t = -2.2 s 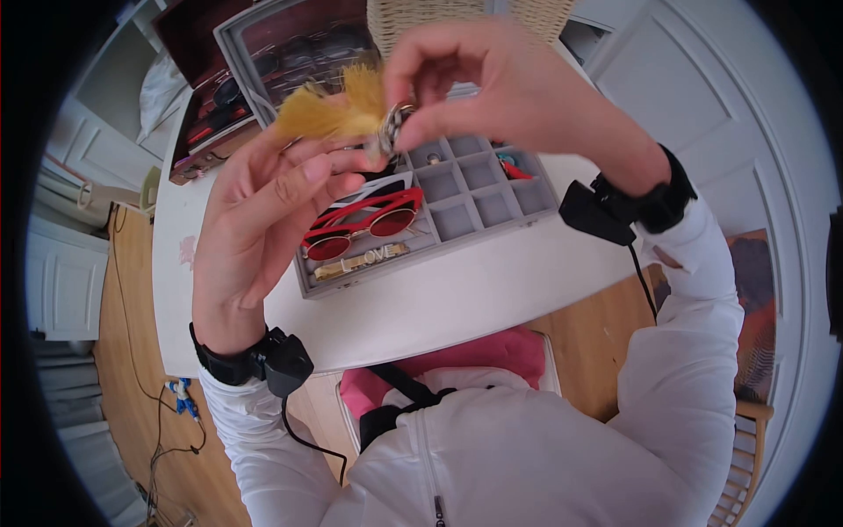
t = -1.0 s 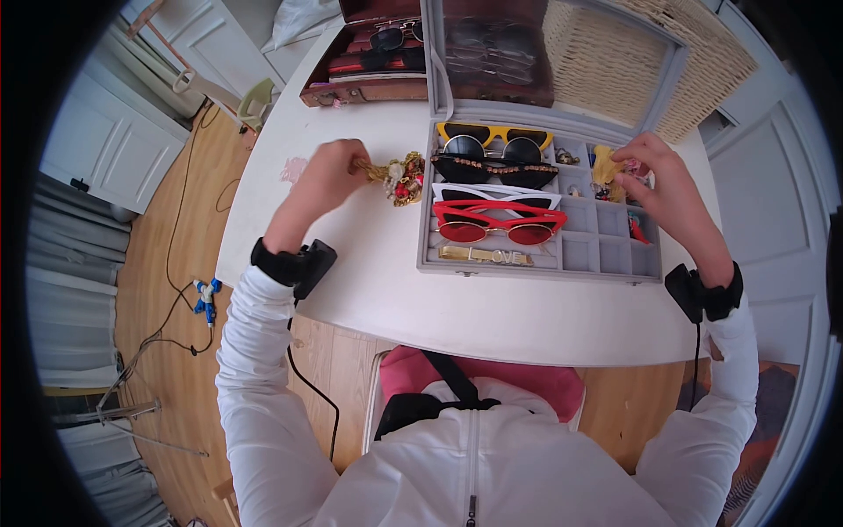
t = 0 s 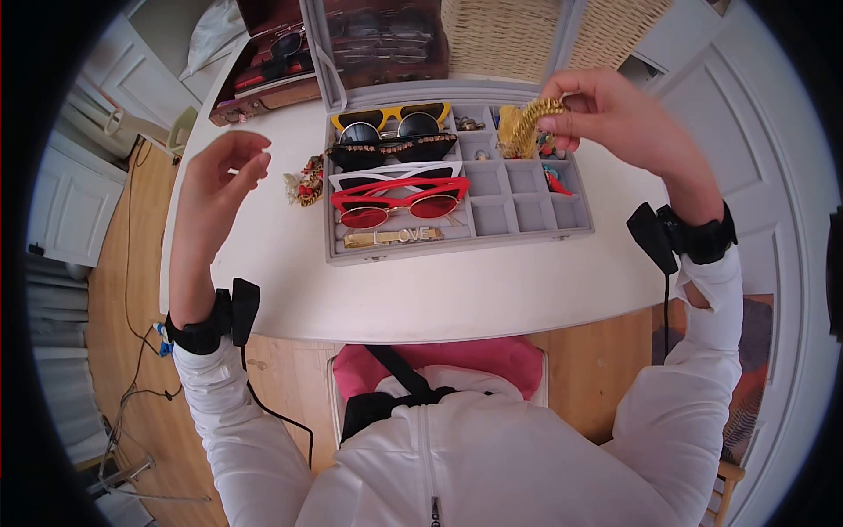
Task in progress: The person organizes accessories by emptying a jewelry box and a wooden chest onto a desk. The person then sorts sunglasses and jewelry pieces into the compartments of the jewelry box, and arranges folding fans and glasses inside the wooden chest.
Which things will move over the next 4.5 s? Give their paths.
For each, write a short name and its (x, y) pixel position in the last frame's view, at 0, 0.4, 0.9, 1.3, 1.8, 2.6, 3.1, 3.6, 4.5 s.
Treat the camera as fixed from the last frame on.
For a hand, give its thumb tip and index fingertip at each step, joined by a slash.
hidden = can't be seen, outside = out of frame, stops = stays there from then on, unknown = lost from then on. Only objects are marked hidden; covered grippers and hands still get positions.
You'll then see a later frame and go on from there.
gold chain bracelet: (529, 123) (490, 168) (487, 181) stops
white pearl earrings: (292, 187) (292, 187) (286, 168) (453, 159) (487, 226) stops
red bead earrings: (307, 191) (307, 191) (307, 191) (309, 187) (311, 181) (446, 108) (542, 149) (524, 165) hidden
teal bead earrings: hidden hidden hidden hidden hidden hidden hidden (317, 162) (330, 134)
left hand: (267, 156)/(267, 144) (282, 200)/(284, 173) (273, 170)/(273, 155) (432, 173)/(447, 134) (304, 192)/(298, 179) (413, 136)/(416, 117) (298, 152)/(296, 147) (306, 169)/(300, 161) (324, 146)/(318, 121)
right hand: (542, 121)/(541, 121) (499, 176)/(498, 164) (523, 160)/(516, 146) (457, 175)/(455, 170) (505, 229)/(492, 209) (432, 124)/(419, 124) (543, 154)/(545, 150) (536, 166)/(533, 161) (331, 131)/(324, 116)

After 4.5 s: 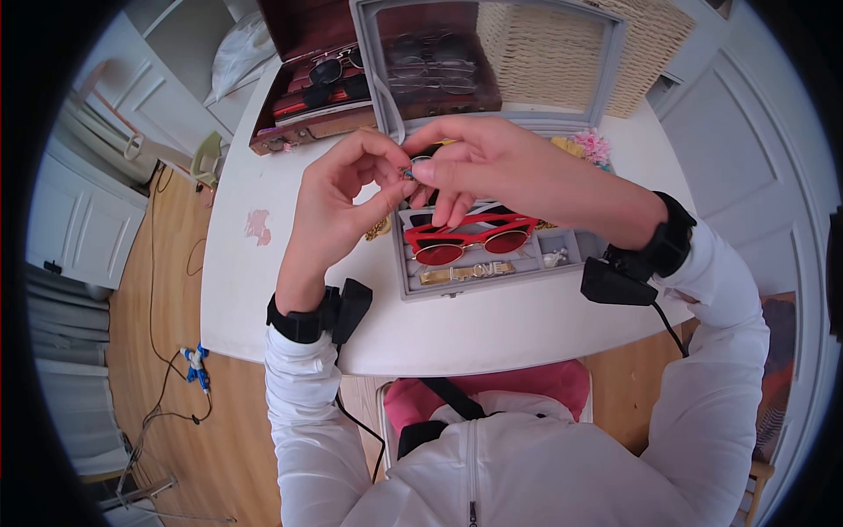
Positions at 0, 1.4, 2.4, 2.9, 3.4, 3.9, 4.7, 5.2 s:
teal bead earrings: (408, 173) (577, 244) stops
gold hoop earrings: (379, 227) (379, 227) (619, 187) (620, 234) (610, 243) stops
grey jewelry box with glass lid: (507, 217) (507, 217) (507, 217) (507, 217) (511, 207) (515, 202) stops
left hand: (409, 186)/(403, 161) (356, 214)/(350, 203) (631, 172)/(631, 151) (348, 136)/(344, 122) (380, 111)/(375, 118) (390, 100)/(389, 105) (388, 104)/(382, 107) (166, 168)/(171, 169)
right hand: (427, 174)/(407, 155) (615, 211)/(606, 204) (645, 201)/(611, 155) (635, 233)/(626, 225) (634, 241)/(633, 235) (632, 247)/(630, 232) (629, 249)/(630, 229) (440, 5)/outside

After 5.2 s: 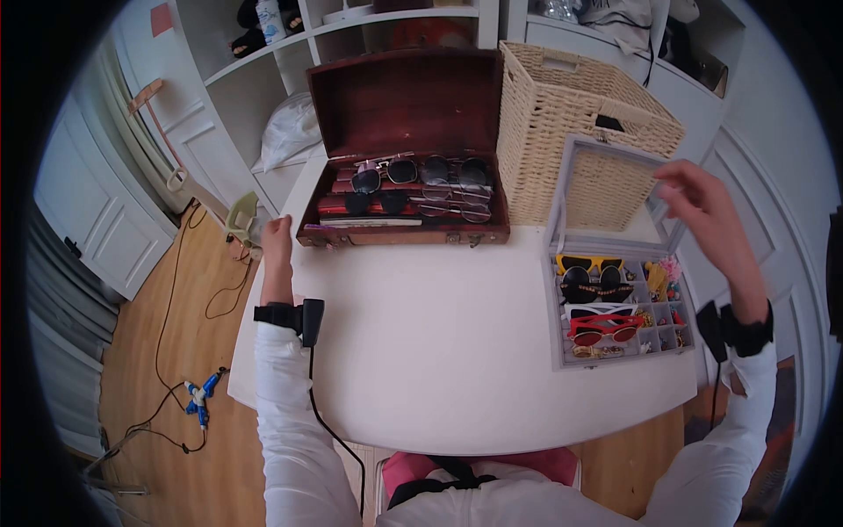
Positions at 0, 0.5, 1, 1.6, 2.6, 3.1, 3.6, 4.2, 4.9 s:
grey jewelry box with glass lid: (622, 306) (622, 306) (622, 306) (622, 306) (606, 296) (613, 294) (611, 296) (591, 291) (591, 291)
dark red wooden chest: (406, 187) (406, 196) (407, 207) (394, 215) (368, 270) (380, 255) (384, 263) (368, 240) (417, 283)
left hand: (286, 212)/(286, 216) (311, 220)/(311, 216) (326, 135)/(311, 139) (331, 141)/(321, 154) (283, 228)/(282, 225) (293, 228)/(295, 224) (291, 225)/(293, 223) (281, 214)/(281, 206) (292, 224)/(288, 204)
right hand: (666, 198)/(660, 184) (485, 241)/(481, 219) (504, 243)/(490, 228) (490, 263)/(483, 262) (682, 282)/(685, 275) (675, 300)/(679, 292) (668, 311)/(672, 303) (657, 291)/(661, 282) (495, 324)/(509, 298)

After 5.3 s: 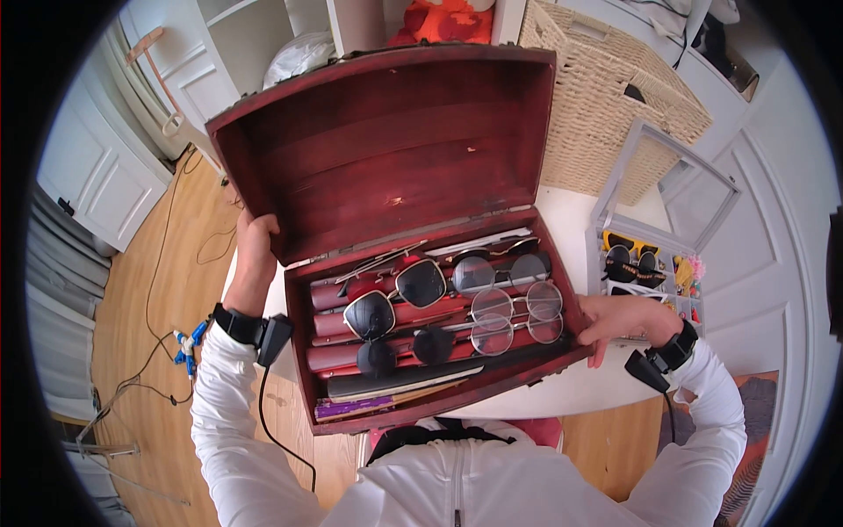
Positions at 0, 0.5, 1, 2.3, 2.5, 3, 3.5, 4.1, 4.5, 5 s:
dark red wooden chest: (421, 290) (405, 248) (397, 243) (333, 136) (339, 125) (413, 112) (496, 95) (503, 86) (513, 50) (347, 61)
left hand: (273, 222)/(273, 203) (257, 197)/(256, 187) (261, 208)/(261, 180) (238, 206)/(233, 199) (254, 197)/(235, 188) (304, 188)/(246, 174) (341, 147)/(266, 116) (378, 134)/(291, 85) (368, 91)/(279, 39) (223, 120)/(181, 118)
right hand: (584, 347)/(553, 323) (558, 293)/(537, 276) (490, 52)/(468, 8) outside outside outside outside outside outside outside

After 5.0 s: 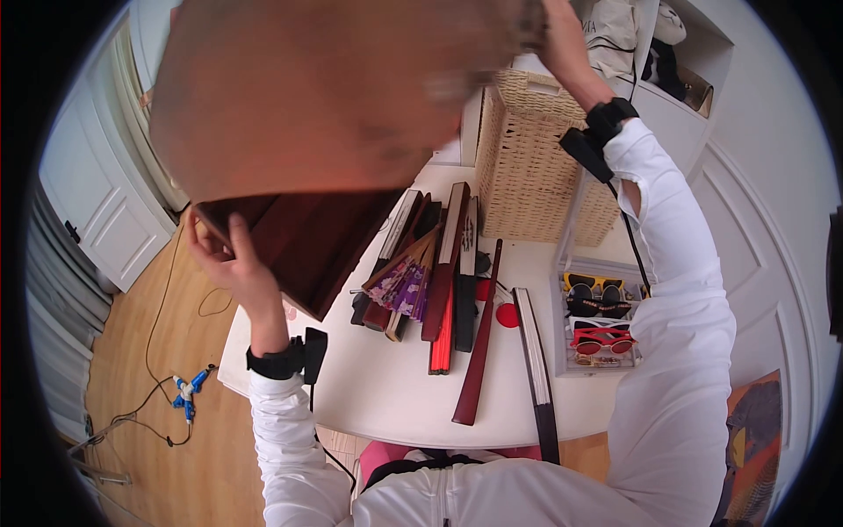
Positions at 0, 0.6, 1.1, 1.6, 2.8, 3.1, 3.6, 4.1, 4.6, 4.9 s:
dark red wooden chest: (323, 171) (254, 283) (251, 316) (272, 332) (230, 288) (274, 267) (279, 232) (318, 207) (313, 210) (314, 200)
dark-ribbed folding fan with printed white paper: (393, 244) (393, 244) (393, 244) (393, 244) (401, 266) (406, 286) (398, 324) (387, 357) (392, 373) (387, 377)
dark red wooden folding fan: hidden hidden hidden hidden (422, 261) (419, 278) (411, 317) (398, 348) (416, 368) (417, 375)
black folding fan with cream paper: hidden hidden hidden hidden (437, 260) (436, 279) (432, 315) (418, 338) (423, 344) (418, 353)
purple floral folding fan: (406, 274) (406, 274) (406, 274) (406, 274) (439, 320) (455, 339) (464, 343) (467, 358) (471, 368) (467, 369)
maroon-ribbed white folding fan: (447, 261) (447, 261) (447, 261) (447, 261) (447, 261) (447, 261) (447, 261) (447, 261) (456, 270) (418, 292)
bright red folding fan: (443, 323) (443, 323) (443, 323) (443, 323) (443, 323) (443, 323) (443, 323) (443, 323) (479, 329) (458, 345)
black and white folding fan: (466, 274) (466, 274) (466, 274) (466, 274) (466, 274) (466, 274) (466, 274) (466, 274) (481, 280) (453, 296)
thin wire-frame clear glasses: (371, 225) (371, 225) (371, 225) (371, 225) (384, 316) (395, 331) (399, 374) (411, 406) (394, 425) (394, 425)
dark aviator sunglasses: (448, 277) (448, 277) (448, 277) (448, 277) (448, 277) (448, 277) (448, 277) (448, 277) (432, 272) (395, 303)
left hand: (233, 218)/(197, 211) (182, 366)/(171, 349) (179, 399)/(180, 388) (193, 405)/(201, 392) (186, 384)/(208, 372) (210, 323)/(222, 313) (218, 283)/(228, 276) (256, 239)/(261, 236) (249, 236)/(256, 232) (243, 226)/(253, 225)
right hand: (519, 15)/outside (290, 54)/(292, 45) (228, 93)/(247, 74) (253, 114)/(274, 104) (390, 324)/(382, 313) (402, 346)/(390, 334) (420, 396)/(408, 390) (437, 405)/(417, 401) (436, 276)/(460, 229) (408, 307)/(405, 252)

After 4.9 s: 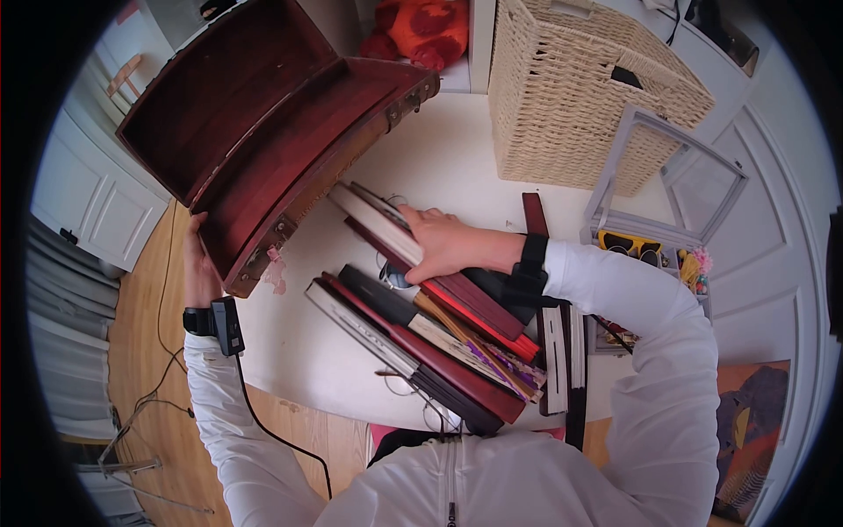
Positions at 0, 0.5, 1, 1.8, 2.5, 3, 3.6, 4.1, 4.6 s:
dark red wooden chest: (290, 152) (306, 164) (353, 175) (371, 170) (381, 179) (388, 176) (389, 178) (384, 177) (382, 176)
black folding fan with dark brown guard: (577, 356) (577, 356) (577, 356) (577, 356) (577, 356) (577, 356) (565, 359) (560, 290) (578, 270)
dark-ribbed folding fan with printed white paper: (395, 356) (391, 386) (397, 394) stops
dark red wooden folding fan: (428, 353) (417, 374) (423, 381) stops
black folding fan with cream paper: (428, 327) (416, 353) stops
maroon-ribbed white folding fan: (424, 261) (401, 291) (394, 314) (411, 312) stops
bright red folding fan: (474, 316) (460, 322) (461, 329) (447, 327) stops
black and white folding fan: (468, 270) hidden hidden (417, 288) stops
dark aviator sunglasses: (396, 274) (378, 317) (416, 299) (482, 269) stops
left hand: (205, 211)/(219, 204) (215, 216)/(233, 212) (241, 202)/(253, 191) (258, 187)/(258, 181) (294, 271)/(291, 254) (314, 260)/(328, 232) (323, 262)/(331, 250) (321, 262)/(330, 250) (312, 267)/(332, 242)
right hand: (412, 279)/(404, 207) (398, 317)/(356, 251) (409, 337)/(360, 284) (449, 223)/(460, 208) (575, 249)/(577, 227) (563, 387)/(596, 378) (558, 375)/(582, 371) (553, 296)/(577, 285) (557, 279)/(584, 259)

